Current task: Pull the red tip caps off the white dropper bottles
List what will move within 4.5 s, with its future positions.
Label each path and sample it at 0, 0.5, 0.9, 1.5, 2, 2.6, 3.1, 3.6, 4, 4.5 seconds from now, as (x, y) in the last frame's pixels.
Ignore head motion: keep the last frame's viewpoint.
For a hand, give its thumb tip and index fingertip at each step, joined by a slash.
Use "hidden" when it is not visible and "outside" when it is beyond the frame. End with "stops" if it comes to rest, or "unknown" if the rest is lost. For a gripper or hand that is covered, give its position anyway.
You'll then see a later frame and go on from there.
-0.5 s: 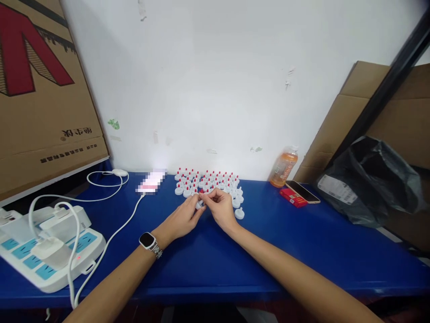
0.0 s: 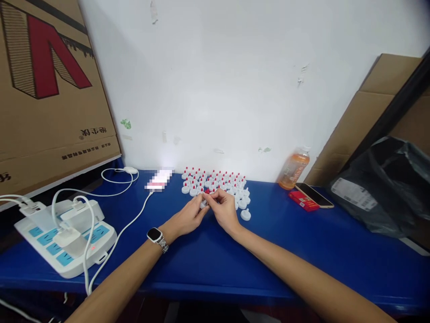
white dropper bottle top: (204, 204) (204, 201) (194, 196) (199, 193) hidden hidden hidden hidden hidden hidden
small red tip cap: (204, 195) (206, 193) (194, 187) (199, 184) hidden hidden hidden hidden hidden hidden
white dropper bottle top: hidden hidden (223, 203) (223, 203) (223, 203) (223, 203) (225, 200) (205, 203) (198, 203) (199, 203)
left hand: (209, 206)/(208, 206) (211, 205)/(209, 201) (185, 188)/(184, 191) (193, 197)/(191, 197) (189, 190)/(188, 188) (206, 202)/(207, 203) (225, 208)/(225, 198) (210, 207)/(211, 205) (204, 205)/(203, 208) (204, 205)/(202, 209)
right hand: (206, 194)/(209, 202) (207, 193)/(210, 197) (195, 193)/(196, 193) (202, 190)/(199, 191) (207, 187)/(205, 187) (229, 187)/(226, 187) (229, 198)/(230, 199) (230, 199)/(227, 199) (212, 198)/(211, 196) (209, 198)/(211, 196)

